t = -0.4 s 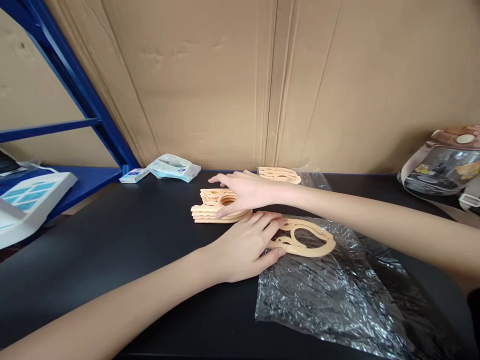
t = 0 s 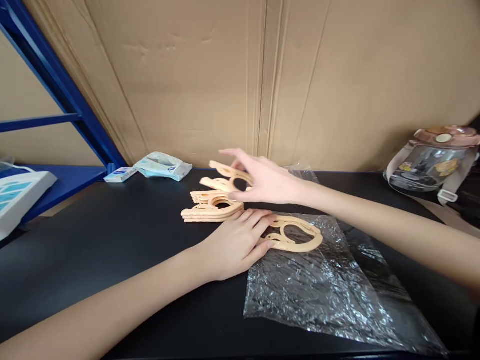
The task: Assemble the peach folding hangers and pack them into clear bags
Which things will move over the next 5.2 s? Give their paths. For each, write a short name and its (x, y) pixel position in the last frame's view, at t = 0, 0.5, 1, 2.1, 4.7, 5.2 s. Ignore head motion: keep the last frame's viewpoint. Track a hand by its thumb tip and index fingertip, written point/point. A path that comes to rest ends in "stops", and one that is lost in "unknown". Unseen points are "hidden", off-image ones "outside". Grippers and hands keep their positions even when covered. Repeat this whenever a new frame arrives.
clear plastic bag: (326, 280) (321, 268) (320, 267) (318, 269) (331, 271) (331, 271)
peach folding hanger: (230, 180) (377, 229) (371, 268) (318, 274) (304, 273) (304, 273)
left hand: (275, 241)/(279, 221) (276, 241)/(278, 218) (276, 242)/(276, 218) (291, 312)/(288, 228) (217, 219)/(219, 199) (211, 210)/(209, 183)
right hand: (231, 197)/(221, 156) (374, 237)/(353, 200) (376, 282)/(337, 241) (350, 288)/(333, 248) unknown

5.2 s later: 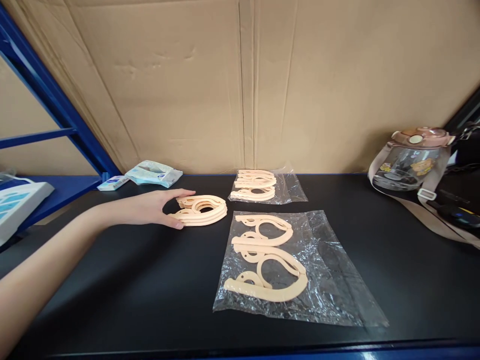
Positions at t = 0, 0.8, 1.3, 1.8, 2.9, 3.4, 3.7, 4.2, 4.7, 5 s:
peach folding hanger: (199, 207) (279, 219) (350, 209) (335, 236) (277, 230) (272, 231) stops
left hand: (193, 215)/(195, 190) (266, 241)/(270, 195) (247, 233)/(255, 224) (239, 238)/(249, 236) (244, 242)/(251, 216) (248, 248)/(253, 216) (248, 244)/(253, 215) (247, 250)/(255, 215) (216, 227)/(223, 195) (194, 220)/(203, 191)

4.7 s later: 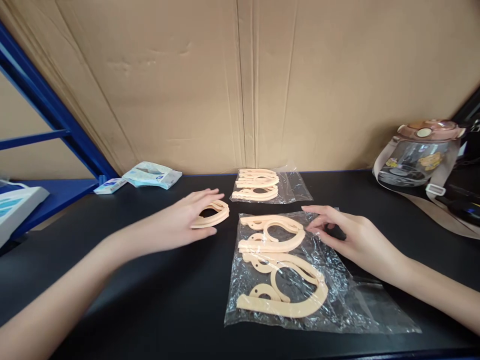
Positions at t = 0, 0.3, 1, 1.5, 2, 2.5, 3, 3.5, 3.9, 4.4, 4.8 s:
peach folding hanger: (204, 211) (201, 210) (308, 257) (387, 223) (363, 270) (337, 279) (315, 283) (298, 287) (291, 287) (289, 285) (288, 282)
left hand: (217, 230)/(224, 196) (194, 222)/(203, 192) (293, 288)/(293, 210) (265, 279)/(279, 234) (262, 329)/(278, 246) (253, 308)/(280, 247) (248, 312)/(274, 243) (246, 313)/(274, 244) (244, 311)/(274, 245) (247, 333)/(275, 245) (225, 246)/(238, 204)
right hand: (314, 230)/(302, 213) (329, 220)/(320, 204) (309, 289)/(292, 220) (375, 240)/(375, 195) (370, 295)/(347, 235) (351, 306)/(324, 244) (345, 308)/(310, 245) (341, 299)/(306, 249) (331, 306)/(297, 252) (327, 298)/(300, 254) (334, 280)/(310, 238)

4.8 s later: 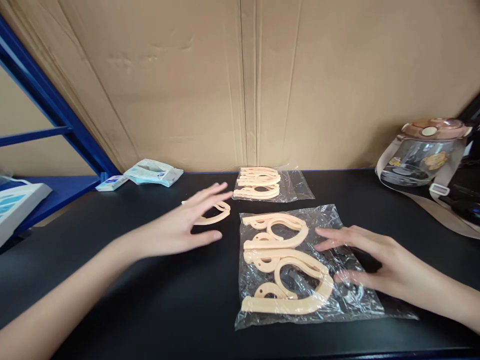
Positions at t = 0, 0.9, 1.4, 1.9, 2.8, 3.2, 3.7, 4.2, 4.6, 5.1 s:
clear plastic bag: (309, 267) (310, 268) (310, 268) (312, 269) (304, 265) (302, 265) (300, 267) (288, 265) (300, 275) (313, 285)
peach folding hanger: (289, 280) (289, 280) (289, 280) (289, 280) (289, 280) (289, 280) (289, 280) (257, 279) (273, 291) (293, 307)
peach folding hanger: (205, 212) (237, 193) (337, 193) (362, 237) (300, 246) (287, 248) (279, 252) (261, 246) (274, 255) (290, 265)
left hand: (227, 243)/(239, 202) (222, 210)/(221, 174) (273, 238)/(278, 196) (267, 242)/(277, 221) (280, 264)/(289, 224) (275, 255)/(285, 222) (275, 264)/(286, 226) (255, 259)/(282, 223) (275, 286)/(310, 259) (304, 313)/(318, 250)
right hand: (336, 278)/(312, 236) (334, 229)/(320, 205) (331, 212)/(327, 166) (369, 255)/(335, 209) (329, 258)/(303, 208) (321, 259)/(297, 213) (317, 250)/(295, 214) (337, 216)/(324, 216) (326, 223)/(328, 226) (307, 224)/(307, 223)

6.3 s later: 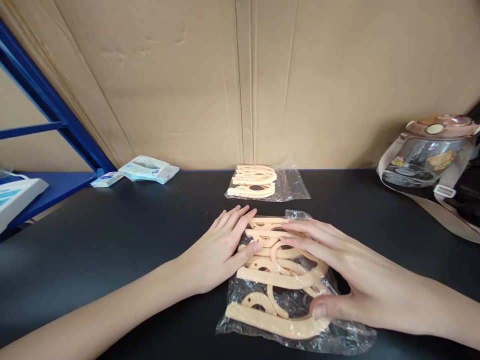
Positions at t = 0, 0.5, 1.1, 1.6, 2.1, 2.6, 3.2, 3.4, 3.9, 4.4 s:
clear plastic bag: (289, 285) (283, 281) (293, 298) (312, 286) (297, 144) (258, 182) (254, 173) (257, 173) stops
peach folding hanger: (276, 234) (278, 234) (289, 254) (297, 253) hidden hidden hidden hidden hidden hidden
peach folding hanger: (279, 307) (285, 310) (296, 348) hidden hidden hidden hidden hidden hidden hidden
peach folding hanger: (283, 264) (286, 268) (298, 311) (316, 293) hidden hidden hidden hidden hidden hidden
clear bag of peach hangers: (263, 183) (263, 183) (260, 180) (258, 182) (258, 184) (256, 190) stops
left hand: (261, 245)/(258, 213) (268, 246)/(265, 213) (301, 185)/(315, 168) (258, 190)/(268, 181) (276, 203)/(271, 180) (239, 205)/(229, 190) (242, 194)/(234, 167) (251, 201)/(250, 177) (267, 242)/(261, 204) (263, 247)/(266, 217)
right hand: (307, 312)/(277, 241) outside/(270, 243) (320, 335)/(283, 287) (347, 328)/(299, 282) (300, 160)/(303, 165) (260, 184)/(253, 175) (248, 183)/(245, 169) (250, 172)/(244, 168) (285, 228)/(271, 218) (290, 250)/(275, 219)

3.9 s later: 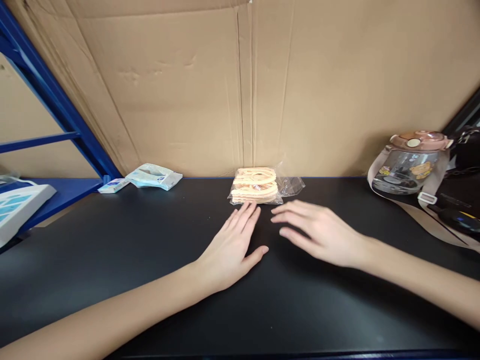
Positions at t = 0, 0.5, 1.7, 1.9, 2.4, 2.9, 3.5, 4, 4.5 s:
clear plastic bag: (257, 181) (257, 181) (257, 181) (257, 181) (259, 180) (266, 170) (254, 247) (232, 244) (257, 171)
peach folding hanger: hidden hidden hidden hidden hidden hidden (250, 215) (263, 213) (256, 226)
peach folding hanger: hidden hidden hidden hidden hidden hidden (246, 266) (279, 267) (297, 280)
peach folding hanger: hidden hidden hidden hidden hidden hidden (263, 238) (273, 242) (259, 260)
left hand: (266, 246)/(261, 210) (263, 250)/(265, 222) (257, 237)/(260, 228) (234, 182)/(233, 176) (253, 173)/(252, 174) (255, 161)/(249, 150) (222, 224)/(224, 208) (213, 221)/(214, 199) (219, 169)/(204, 146)
right hand: (282, 232)/(270, 223) (287, 253)/(273, 224) (289, 244)/(277, 231) (306, 186)/(294, 189) (273, 171)/(276, 179) (272, 161)/(266, 166) (272, 222)/(273, 219) (274, 223)/(277, 206) (292, 192)/(284, 206)

